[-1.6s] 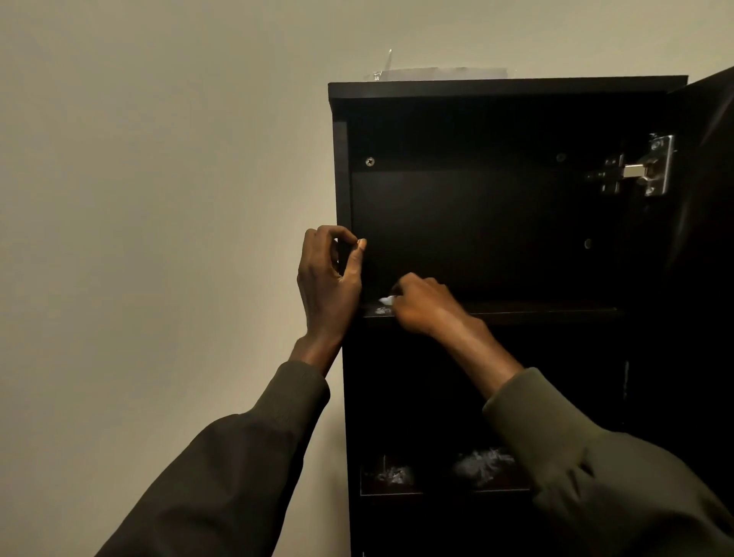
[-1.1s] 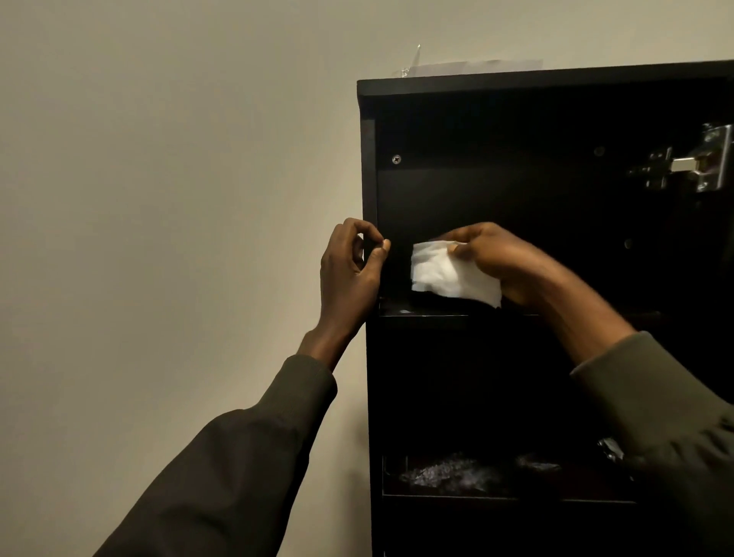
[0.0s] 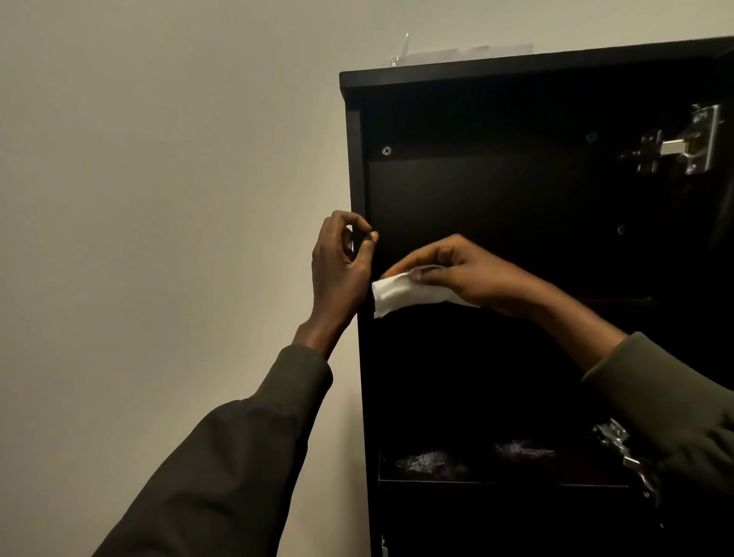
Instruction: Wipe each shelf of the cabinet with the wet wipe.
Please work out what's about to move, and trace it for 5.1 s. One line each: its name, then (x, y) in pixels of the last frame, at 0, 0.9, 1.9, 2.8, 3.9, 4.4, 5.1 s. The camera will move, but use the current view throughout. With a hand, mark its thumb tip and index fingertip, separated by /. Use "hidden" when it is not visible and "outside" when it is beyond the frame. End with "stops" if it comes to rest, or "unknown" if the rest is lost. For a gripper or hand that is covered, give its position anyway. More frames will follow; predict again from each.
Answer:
white wet wipe: (415, 291) (387, 281) (385, 291) (378, 287) (554, 164) (507, 158) (383, 277)
right hand: (412, 275)/(387, 274) (388, 286)/(387, 269) (393, 285)/(376, 278) (375, 282)/(378, 271) (563, 155)/(575, 130) (518, 143)/(510, 130) (387, 268)/(377, 270)

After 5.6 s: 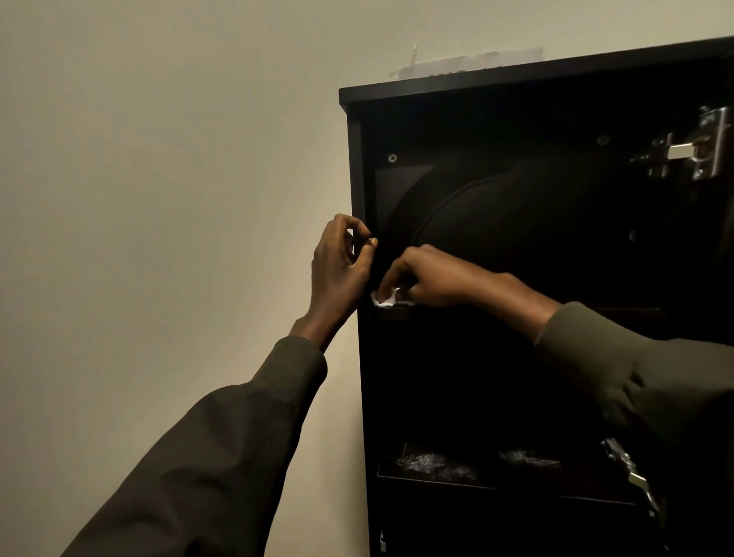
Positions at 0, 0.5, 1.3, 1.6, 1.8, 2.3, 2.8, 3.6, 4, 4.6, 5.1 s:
white wet wipe: (389, 299) (562, 270) (378, 297) (533, 253) (577, 290) (412, 300) (492, 402) (554, 443) (515, 450) (478, 433) (453, 445)
left hand: (372, 241)/(365, 237) (371, 240)/(364, 236) (368, 241)/(363, 236) (371, 241)/(365, 239) (370, 240)/(363, 243) (369, 291)/(362, 303) (355, 337)/(354, 356) (382, 396)/(367, 413) (378, 393)/(354, 364) stops
right hand: (398, 294)/(377, 293) (566, 250)/(557, 248) (370, 291)/(374, 280) (545, 263)/(536, 247) (590, 301)/(594, 282) (428, 294)/(419, 289) (489, 394)/(475, 376) (577, 462)/(569, 448) (531, 463)/(527, 448) (489, 431)/(485, 421) (466, 447)/(465, 434)

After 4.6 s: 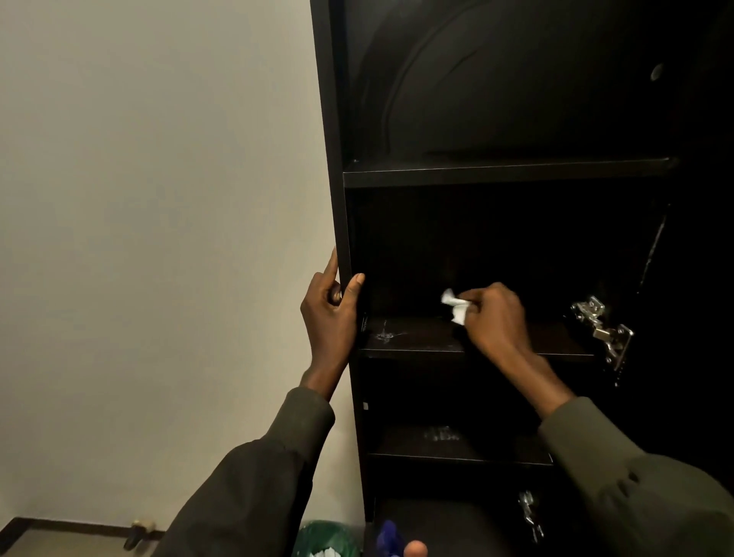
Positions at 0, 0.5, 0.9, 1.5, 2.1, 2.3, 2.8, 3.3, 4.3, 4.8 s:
white wet wipe: (456, 307) (431, 320) (373, 340) (368, 326) (488, 327) (512, 331) (400, 337) (519, 330) (519, 315) (381, 324)
right hand: (467, 303)/(463, 295) (444, 320)/(442, 310) (373, 332)/(366, 327) (371, 319)/(369, 308) (489, 320)/(480, 312) (522, 338)/(515, 327) (412, 339)/(406, 329) (534, 343)/(526, 319) (525, 327)/(529, 303) (394, 327)/(384, 314)

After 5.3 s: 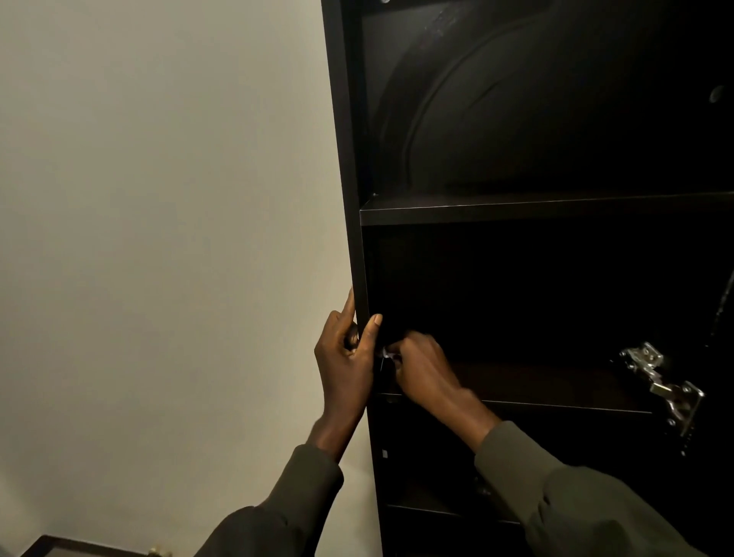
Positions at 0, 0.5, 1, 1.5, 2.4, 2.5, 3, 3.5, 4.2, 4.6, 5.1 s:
white wet wipe: (388, 356) (395, 361) (385, 360) (530, 369) (543, 371) (518, 369) (444, 437) (547, 469) (544, 467) (545, 472) (417, 478)
left hand: (374, 316)/(348, 283) (375, 317)/(352, 284) (373, 316)/(347, 281) (374, 316)/(348, 284) (375, 317)/(350, 284) (376, 318)/(349, 287) (376, 368)/(354, 339) (392, 418)/(362, 389) (384, 412)/(369, 389) stops
right hand: (397, 361)/(387, 342) (410, 359)/(393, 357) (390, 368)/(379, 348) (546, 379)/(536, 354) (559, 375)/(556, 367) (532, 374)/(532, 367) (458, 445)/(446, 429) (562, 483)/(554, 469) (559, 485)/(555, 475) (555, 483)/(558, 479) (417, 487)/(417, 482)

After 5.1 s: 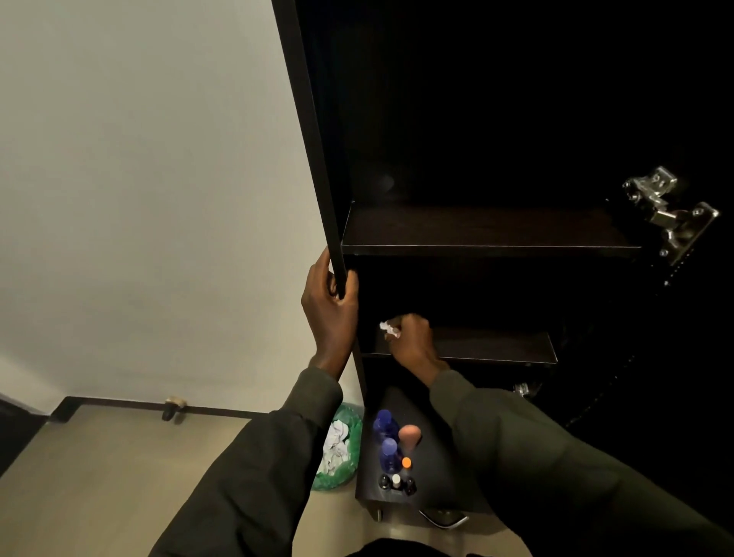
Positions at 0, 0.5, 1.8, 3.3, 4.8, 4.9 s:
white wet wipe: (390, 330) (505, 327) hidden (370, 325) (494, 327) (517, 335)
left hand: (352, 269)/(336, 245) (351, 269)/(335, 245) (352, 269)/(335, 244) (355, 269)/(340, 242) (359, 280)/(335, 255) (359, 283)/(333, 255)
right hand: (390, 337)/(390, 333) (510, 336)/(519, 336) (371, 334)/(366, 326) (377, 332)/(372, 319) (501, 349)/(492, 327) (520, 348)/(521, 330)

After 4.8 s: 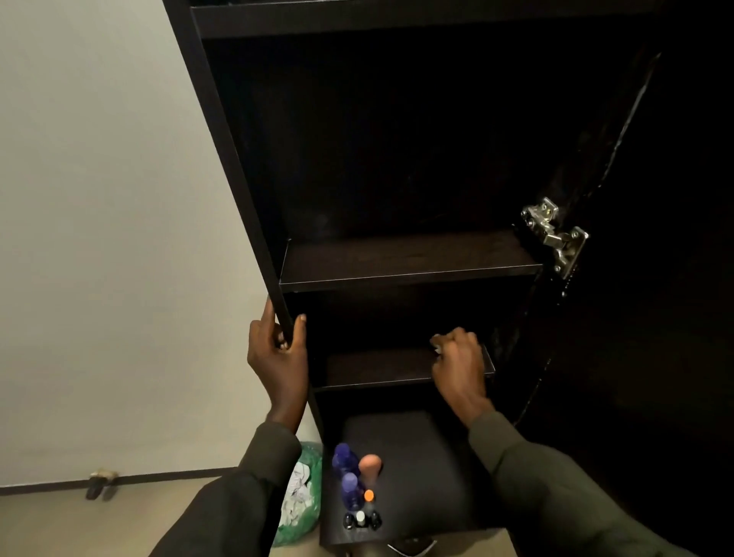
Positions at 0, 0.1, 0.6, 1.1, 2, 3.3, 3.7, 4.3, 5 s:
white wet wipe: (437, 346) (458, 351) (393, 366) hidden hidden (349, 374) hidden hidden (432, 350)
right hand: (445, 366)/(435, 346) (462, 363)/(461, 345) (404, 376)/(392, 360) (465, 351)/(458, 345) (465, 361)/(459, 354) (358, 376)/(348, 370) (466, 349)/(460, 344) (453, 359)/(449, 356) (436, 345)/(440, 343)

